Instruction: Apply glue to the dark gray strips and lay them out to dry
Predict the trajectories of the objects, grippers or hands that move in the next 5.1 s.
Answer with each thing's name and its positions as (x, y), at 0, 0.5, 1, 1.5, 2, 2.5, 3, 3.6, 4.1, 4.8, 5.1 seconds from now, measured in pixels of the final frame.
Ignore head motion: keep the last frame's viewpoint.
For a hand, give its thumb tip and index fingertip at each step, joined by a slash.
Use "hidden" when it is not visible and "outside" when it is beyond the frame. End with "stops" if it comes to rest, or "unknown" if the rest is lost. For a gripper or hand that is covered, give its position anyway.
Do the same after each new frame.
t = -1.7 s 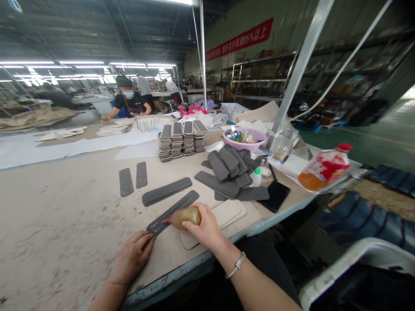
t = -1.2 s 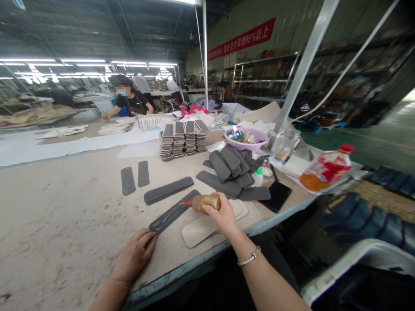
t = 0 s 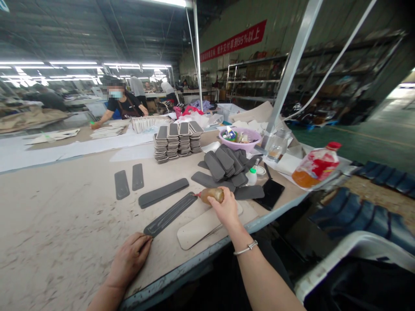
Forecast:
glue squeeze bottle with red nozzle: (211, 195) (211, 196) (195, 207) (204, 198) (171, 227) (183, 218) (180, 219) (196, 199) (198, 197) (190, 198) (196, 196)
dark gray strip: (171, 214) (171, 214) (154, 213) (166, 214) (168, 212) (168, 212) (168, 212) (152, 214) (47, 163) (104, 187) (106, 187)
left hand: (151, 243)/(151, 240) (150, 242)/(151, 239) (149, 242)/(152, 241) (148, 242)/(150, 240) (148, 243)/(147, 246) (148, 242)/(148, 244) (148, 242)/(148, 246) (122, 235)/(125, 233) (0, 167)/outside (108, 203)/(110, 201) (110, 200)/(111, 201)
right hand: (211, 198)/(218, 190) (212, 198)/(218, 190) (197, 209)/(203, 198) (207, 201)/(215, 191) (173, 233)/(178, 216) (183, 223)/(189, 209) (182, 221)/(188, 208) (200, 199)/(206, 192) (201, 197)/(206, 192) (194, 196)/(199, 192) (199, 195)/(204, 191)

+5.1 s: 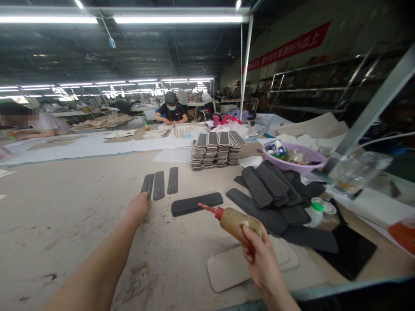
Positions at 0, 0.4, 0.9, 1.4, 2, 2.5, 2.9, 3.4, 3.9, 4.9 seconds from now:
glue squeeze bottle with red nozzle: (239, 225) (243, 225) (250, 226) (218, 249) (201, 257) (230, 243) (252, 235) (213, 252) (204, 260) (230, 248)
dark gray strip: (197, 203) (197, 203) (198, 201) (198, 242) (202, 240) stops
left hand: (149, 199)/(148, 199) (179, 212)/(180, 210) (176, 211)/(175, 210) (171, 265)/(175, 259) stops
right hand: (246, 227)/(248, 220) (254, 227)/(254, 221) (261, 229)/(260, 223) (223, 253)/(230, 237) (204, 265)/(211, 246) (231, 249)/(239, 235) (252, 238)/(263, 228) (215, 259)/(223, 240) (206, 267)/(213, 247) (231, 255)/(239, 237)

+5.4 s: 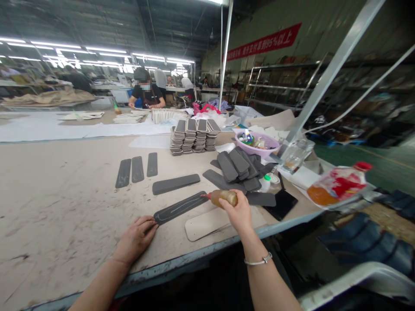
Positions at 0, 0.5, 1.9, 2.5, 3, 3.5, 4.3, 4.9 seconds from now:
glue squeeze bottle with red nozzle: (223, 198) (224, 197) (228, 198) (239, 191) (229, 190) (228, 190) (226, 189) (232, 188)
dark gray strip: (181, 207) (181, 207) (181, 206) (162, 205) (54, 155) (108, 176) stops
left hand: (157, 227)/(157, 225) (157, 226)/(157, 224) (157, 226)/(158, 224) (125, 215)/(129, 216) (42, 166)/(38, 170) (104, 189)/(101, 193) (139, 180)/(138, 180) (159, 187)/(157, 190)
right hand: (223, 200)/(230, 193) (224, 198)/(231, 190) (229, 199)/(235, 193) (241, 191)/(247, 190) (231, 190)/(235, 189) (230, 190)/(233, 190) (230, 188)/(232, 189) (240, 188)/(240, 189)

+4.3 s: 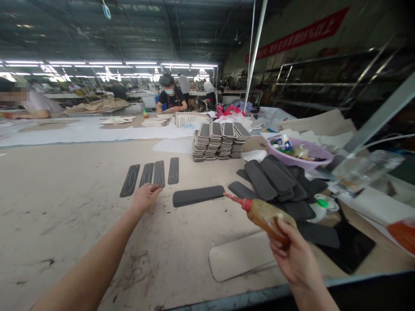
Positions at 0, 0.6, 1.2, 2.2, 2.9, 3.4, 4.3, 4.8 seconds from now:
glue squeeze bottle with red nozzle: (268, 219) (280, 219) (280, 224) (207, 242) (256, 223) (220, 237) (215, 251) (265, 232)
dark gray strip: (198, 194) (201, 195) (212, 222) (208, 226) stops
left hand: (160, 189)/(158, 187) (179, 198)/(177, 201) (183, 236)/(182, 237) (178, 248)/(183, 242) stops
right hand: (278, 221)/(277, 220) (295, 224)/(291, 222) (293, 229)/(289, 225) (209, 249)/(216, 232) (256, 226)/(266, 217) (222, 244)/(231, 226) (218, 257)/(224, 240) (267, 235)/(276, 225)

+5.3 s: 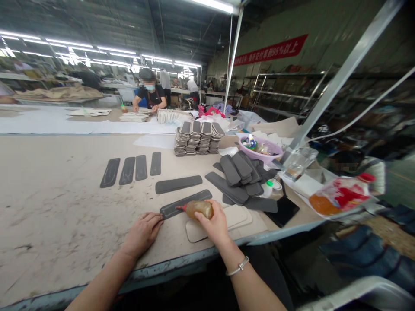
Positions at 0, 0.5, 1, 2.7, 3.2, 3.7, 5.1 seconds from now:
glue squeeze bottle with red nozzle: (198, 210) (227, 196) (228, 199) (230, 192) (227, 192) hidden (231, 193)
dark gray strip: (185, 203) (185, 203) (185, 203) hidden (74, 176) (91, 173) (93, 176)
right hand: (200, 213)/(206, 202) (226, 198)/(234, 192) (229, 200)/(236, 194) (231, 194)/(236, 195) (230, 194)/(231, 194) unknown

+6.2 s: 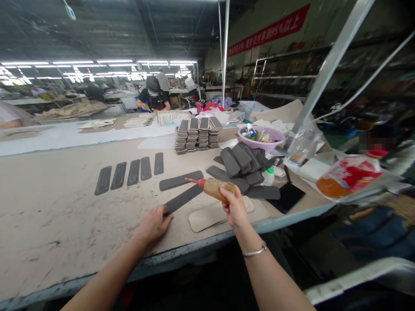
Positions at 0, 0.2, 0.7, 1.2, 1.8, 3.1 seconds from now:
glue squeeze bottle with red nozzle: (219, 190) (204, 199) (185, 208) (198, 202) (215, 191) (222, 193)
right hand: (223, 189)/(226, 187) (206, 198)/(212, 191) (187, 214)/(192, 200) (200, 206)/(205, 195) (214, 195)/(222, 187) (222, 195)/(228, 188)

